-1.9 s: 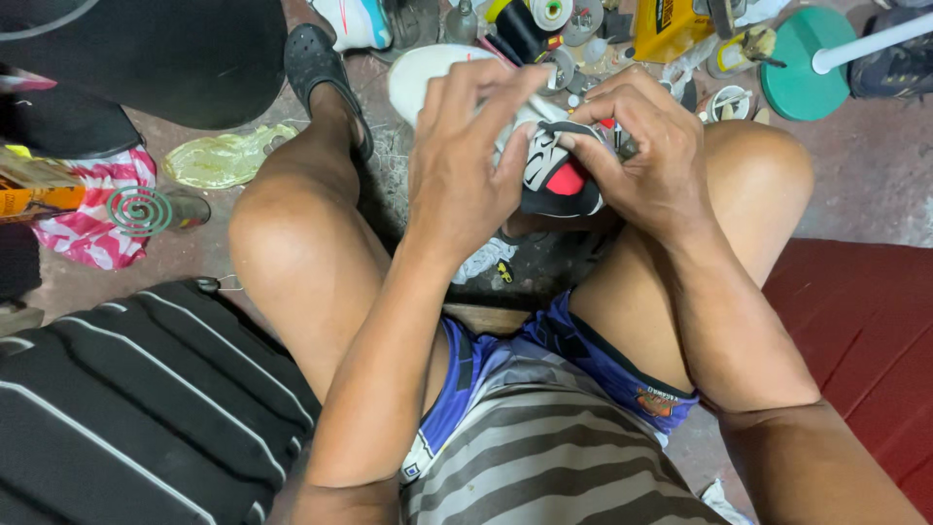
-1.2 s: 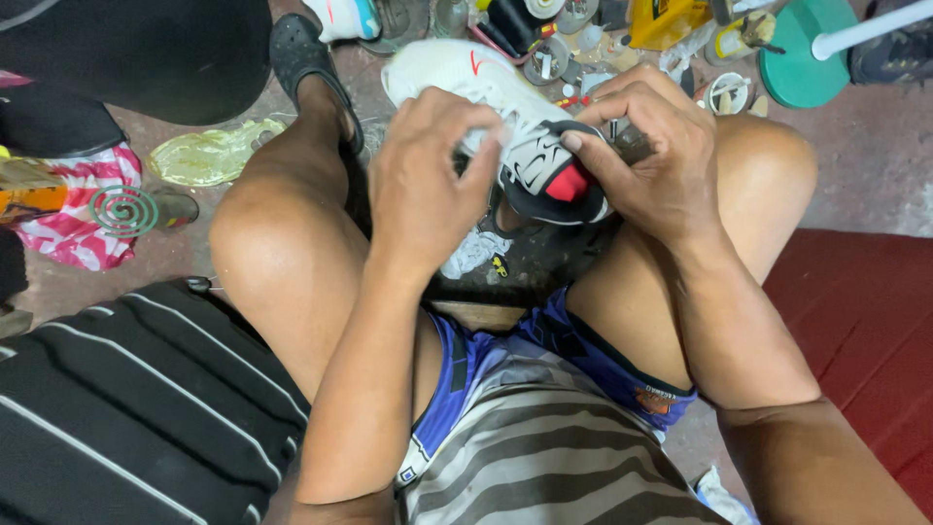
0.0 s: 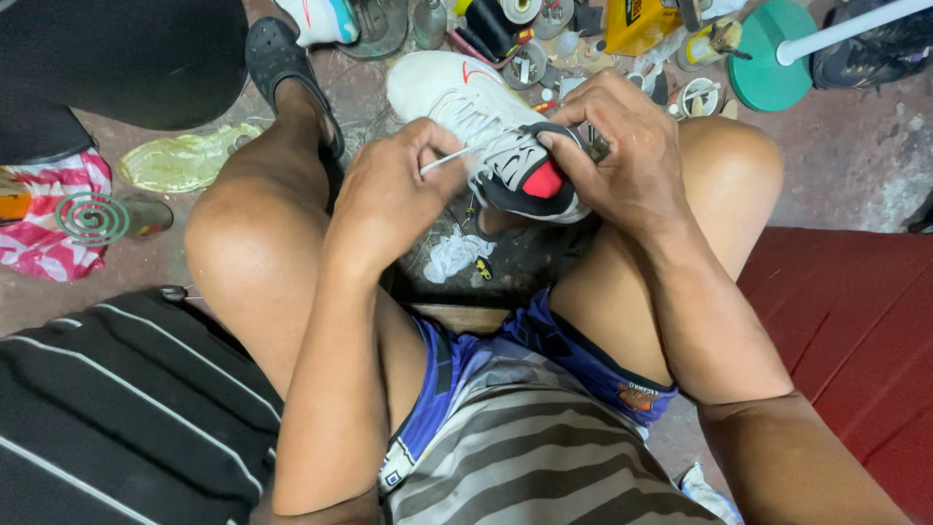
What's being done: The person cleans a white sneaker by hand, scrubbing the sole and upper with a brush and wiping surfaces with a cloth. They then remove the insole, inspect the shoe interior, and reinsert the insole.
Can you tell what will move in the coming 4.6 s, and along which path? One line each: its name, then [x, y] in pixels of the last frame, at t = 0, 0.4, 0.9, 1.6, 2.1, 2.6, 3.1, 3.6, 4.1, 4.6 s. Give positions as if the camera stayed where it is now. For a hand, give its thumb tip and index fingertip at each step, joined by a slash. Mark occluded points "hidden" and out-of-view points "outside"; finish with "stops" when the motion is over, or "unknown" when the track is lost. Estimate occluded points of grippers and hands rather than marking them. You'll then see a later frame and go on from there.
white sneaker with yellow sole: [493, 128] [455, 93] [478, 115] [444, 117] [456, 98] [467, 108] [461, 120] [472, 121] [479, 146] [513, 178]
left hand: [467, 166]/[456, 143] [386, 103]/[401, 122] [490, 148]/[470, 144] [409, 149]/[374, 159] [469, 137]/[429, 122] [488, 173]/[477, 141] [499, 157]/[447, 118] [443, 132]/[447, 104] [465, 147]/[438, 104] [489, 124]/[470, 116]
right hand: [544, 138]/[559, 121] [554, 119]/[573, 112] [536, 135]/[559, 127] [551, 135]/[568, 119] [537, 129]/[562, 124] [556, 116]/[575, 112] [537, 132]/[555, 126] [556, 128]/[574, 120] [543, 141]/[564, 134] [547, 132]/[566, 129]

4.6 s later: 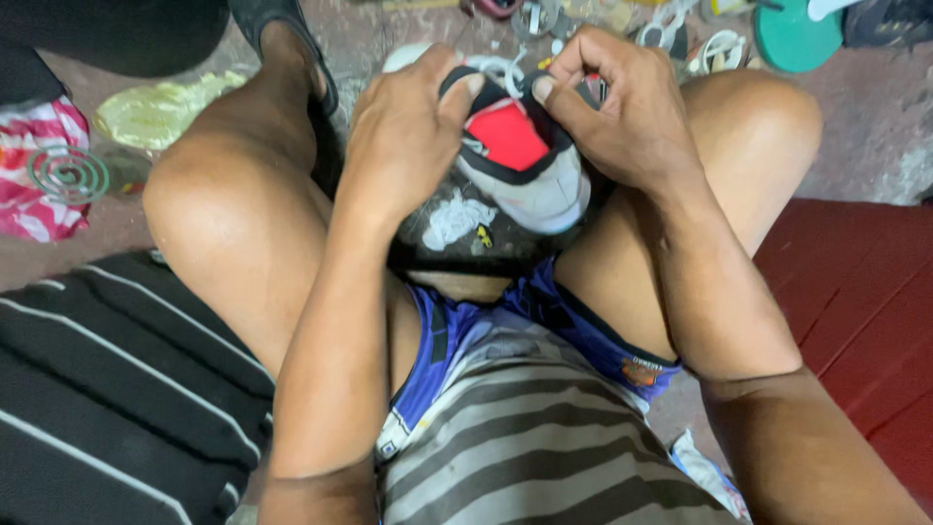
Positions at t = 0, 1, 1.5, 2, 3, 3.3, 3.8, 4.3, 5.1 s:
white sneaker with yellow sole: [503, 139] [491, 109] [484, 122] [470, 107] [463, 84] [452, 84] [458, 97] [424, 82] [432, 73]
left hand: [474, 78]/[454, 69] [396, 74]/[434, 83] [467, 87]/[466, 54] [461, 84]/[449, 37] [456, 77]/[442, 40] [438, 69]/[426, 33] [461, 93]/[419, 48] [407, 55]/[382, 26] [379, 58]/[376, 6]
right hand: [540, 86]/[560, 82] [600, 15]/outside [551, 51]/[521, 2] [515, 90]/outside [549, 46]/outside [485, 150]/[479, 33] [488, 143]/[481, 51] [474, 138]/[478, 31] [519, 91]/outside

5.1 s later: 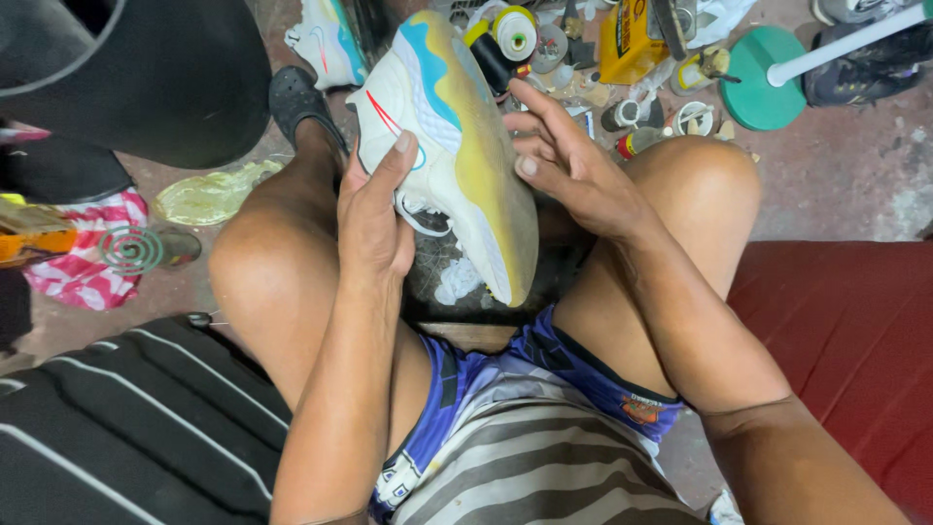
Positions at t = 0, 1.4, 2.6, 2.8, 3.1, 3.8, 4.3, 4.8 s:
white sneaker with yellow sole: [449, 153] [470, 156] [463, 142] [461, 158] [448, 172] [451, 158] [446, 112] [440, 109]
left hand: [406, 144]/[404, 103] [457, 176]/[442, 125] [443, 191]/[400, 138] [404, 170]/[389, 157] [388, 203]/[369, 167] [389, 180]/[346, 153] [425, 210]/[437, 192] [453, 207]/[441, 144]
right hand: [522, 167]/[516, 90] [542, 136]/[528, 63] [549, 141]/[516, 116] [540, 159]/[512, 129] [539, 162]/[512, 139] [540, 154]/[506, 139] [512, 209]/[520, 102] [516, 240]/[530, 100]

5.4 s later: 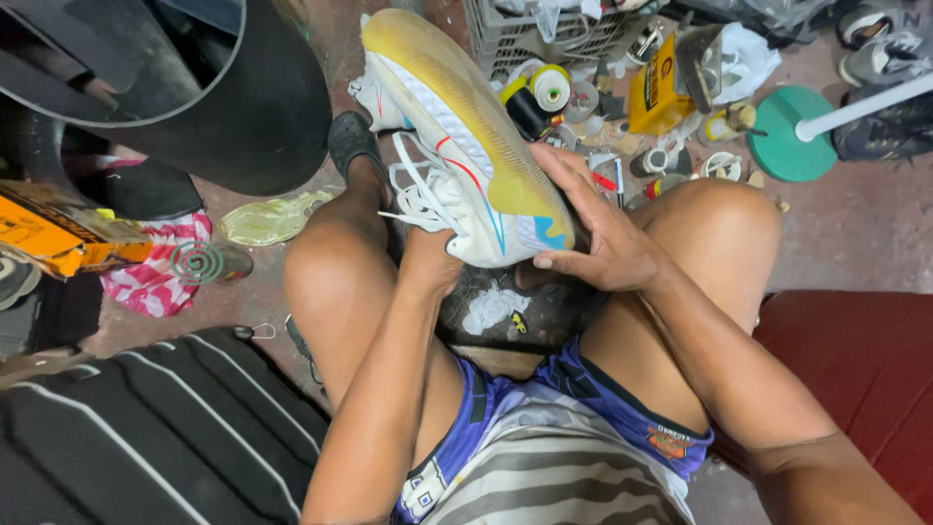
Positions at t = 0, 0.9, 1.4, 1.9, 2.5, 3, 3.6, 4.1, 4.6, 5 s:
white sneaker with yellow sole: [464, 149] [480, 152] [506, 136] [564, 104] [566, 113] [516, 139] [526, 144] [538, 146] [507, 155] [550, 163]
left hand: [489, 219]/[480, 179] [504, 226]/[485, 187] [508, 187]/[495, 161] [552, 164]/[536, 131] [549, 165]/[547, 134] [508, 177]/[511, 138] [506, 221]/[523, 189] [535, 219]/[547, 190] [511, 182]/[527, 161] [544, 222]/[554, 188]
right hand: [536, 266]/[536, 150] [529, 238]/[535, 126] [545, 187]/[542, 81] [590, 196]/[615, 95] [613, 202]/[633, 110] [578, 204]/[579, 111] [581, 173]/[567, 113] [581, 167]/[550, 132] [559, 166]/[530, 129] [638, 163]/[578, 118]

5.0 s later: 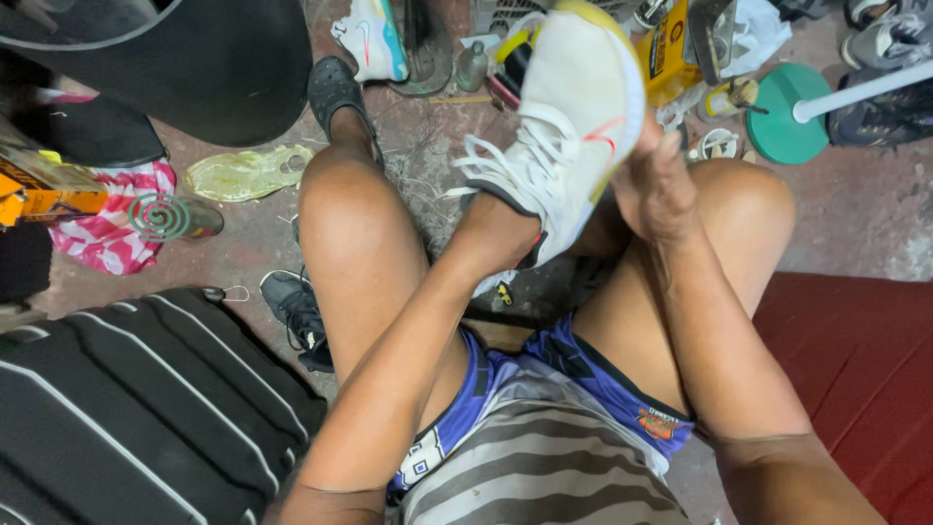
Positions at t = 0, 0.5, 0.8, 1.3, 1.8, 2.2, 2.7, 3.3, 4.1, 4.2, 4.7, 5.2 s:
white sneaker with yellow sole: [561, 139] [559, 137] [558, 139] [595, 154] [590, 167] [571, 183] [521, 128] [530, 137] [548, 169] [548, 173] [560, 188] [582, 212]
left hand: [548, 201]/[562, 166] [544, 185]/[553, 162] [543, 187]/[551, 162] [556, 195]/[566, 174] [537, 218]/[542, 193] [512, 232]/[534, 199] [495, 178]/[513, 155] [509, 192]/[521, 162] [459, 182]/[457, 122] [475, 193]/[439, 127] [464, 172]/[479, 138] [673, 149]/[674, 139]
right hand: [659, 146]/[596, 91] [632, 96]/[588, 68] [635, 112]/[588, 89] [686, 93]/[600, 30] [683, 102]/[606, 52] [680, 152]/[607, 83] [566, 158]/[534, 142] [568, 151]/[536, 147] [583, 133]/[569, 81] [592, 150]/[577, 90] [694, 149]/[607, 79] [634, 167]/[616, 120]

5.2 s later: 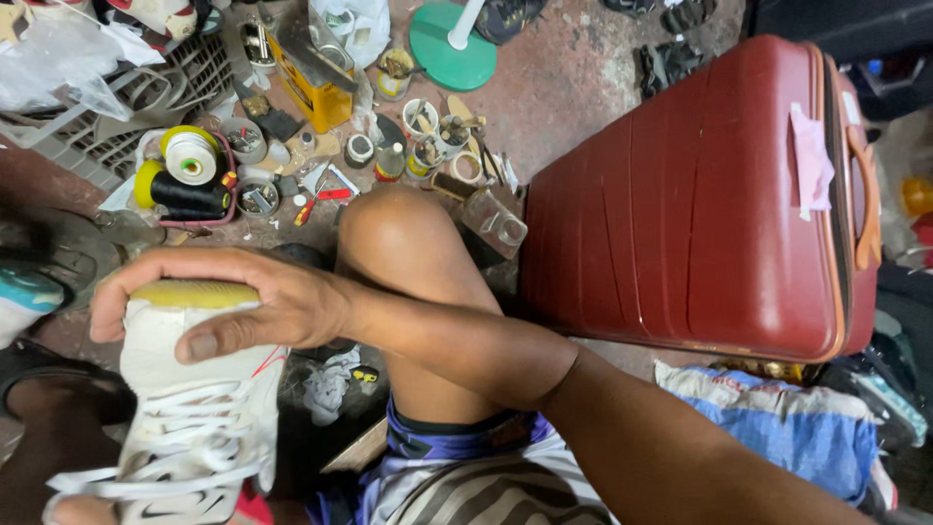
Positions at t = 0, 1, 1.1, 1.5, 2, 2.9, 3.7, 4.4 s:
white sneaker with yellow sole: [201, 401] [202, 373] [208, 347] [156, 394] [141, 435] [135, 453] [138, 444] [137, 416]
left hand: [249, 256]/[277, 216] [142, 412]/[212, 349] [151, 400]/[214, 355] [254, 429]/[228, 359] [221, 466]/[210, 387] [246, 486]/[204, 389] [226, 469]/[198, 385] [253, 509]/[205, 433]
right hand: [163, 365]/[118, 322] [175, 363]/[121, 318] [192, 315]/[119, 285] [181, 248]/[134, 303] [180, 310]/[150, 342] [214, 320]/[166, 352] [194, 327]/[153, 349] [213, 333]/[157, 308]

